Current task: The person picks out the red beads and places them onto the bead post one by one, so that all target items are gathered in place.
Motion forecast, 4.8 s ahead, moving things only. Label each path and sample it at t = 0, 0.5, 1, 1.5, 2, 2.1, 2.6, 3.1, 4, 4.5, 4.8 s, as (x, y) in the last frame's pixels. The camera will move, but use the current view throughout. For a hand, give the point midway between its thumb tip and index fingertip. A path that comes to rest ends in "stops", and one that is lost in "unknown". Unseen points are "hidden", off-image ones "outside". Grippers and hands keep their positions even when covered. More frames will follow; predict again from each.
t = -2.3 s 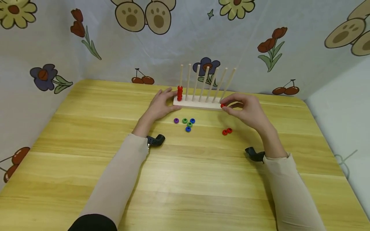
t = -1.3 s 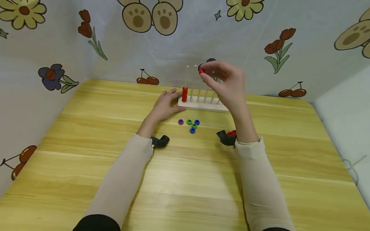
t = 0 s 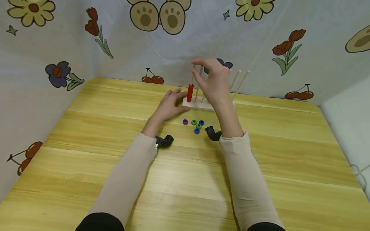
red bead: (239, 134) (239, 134) (239, 134) (239, 134) (239, 134) (239, 134) (239, 134) (239, 134) (242, 127) (242, 115) (236, 99)
right hand: (195, 65) (205, 67) (221, 76) (244, 89) (263, 104) (264, 107) (255, 118) (244, 131) (244, 128) (245, 115) (240, 98)

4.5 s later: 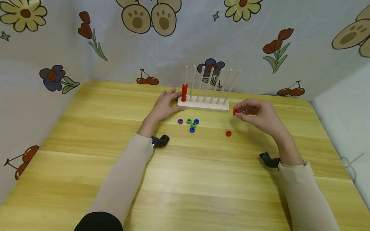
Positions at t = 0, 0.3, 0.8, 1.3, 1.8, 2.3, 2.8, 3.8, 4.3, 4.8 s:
red bead: (235, 112) (229, 97) (217, 66) (191, 58) (187, 67) (185, 83) stops
right hand: (238, 112) (233, 97) (220, 65) (193, 56) (187, 65) (190, 66) (217, 75) (244, 114) (233, 128) (230, 132)

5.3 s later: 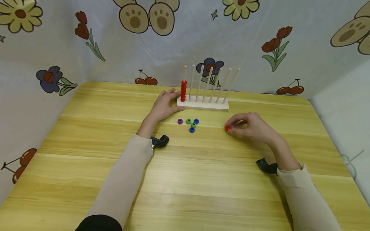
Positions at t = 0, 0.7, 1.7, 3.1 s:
red bead: (228, 128) (220, 100) (189, 62) (184, 79)
right hand: (230, 129) (223, 100) (190, 60) (231, 63)

